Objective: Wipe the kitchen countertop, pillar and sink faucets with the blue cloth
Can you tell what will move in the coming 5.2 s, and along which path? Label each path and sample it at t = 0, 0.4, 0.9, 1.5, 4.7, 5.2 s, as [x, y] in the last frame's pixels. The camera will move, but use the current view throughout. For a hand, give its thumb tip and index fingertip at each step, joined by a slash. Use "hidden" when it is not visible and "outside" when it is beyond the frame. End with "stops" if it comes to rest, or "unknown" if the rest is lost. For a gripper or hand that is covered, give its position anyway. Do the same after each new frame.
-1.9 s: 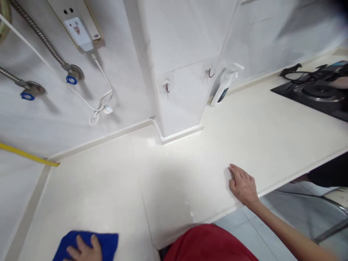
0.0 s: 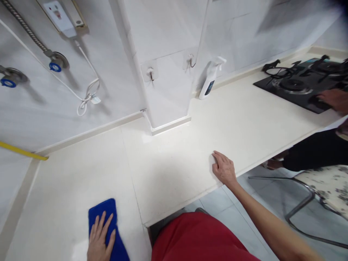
blue cloth: [107, 232] [121, 216] [183, 168] [191, 165] [256, 141] [285, 131]
left hand: [113, 230]/[112, 214] [126, 211]/[123, 196] [190, 166]/[187, 154] [156, 161]/[151, 155] unknown
right hand: [217, 164]/[213, 154] [216, 163]/[212, 154] [216, 162]/[212, 153] [183, 164]/[182, 152] [246, 139]/[253, 130] [278, 126]/[285, 122]

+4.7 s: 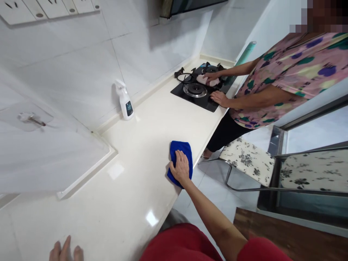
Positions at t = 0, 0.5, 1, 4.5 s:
blue cloth: [181, 162] [198, 141] [185, 151] [111, 200]
right hand: [173, 162]/[176, 151] [193, 138]/[197, 132] [175, 149]/[182, 141] [98, 206]/[90, 194]

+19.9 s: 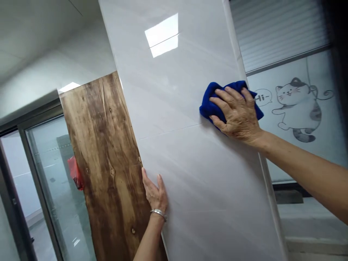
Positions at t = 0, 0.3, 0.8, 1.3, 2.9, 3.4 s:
blue cloth: [228, 104] [227, 74] [168, 62] [134, 105] [202, 34] [197, 94]
right hand: [210, 117]/[209, 98] [208, 81]/[215, 61] [150, 69]/[155, 50] [124, 122]/[117, 111] [184, 47]/[187, 27] [186, 109]/[180, 92]

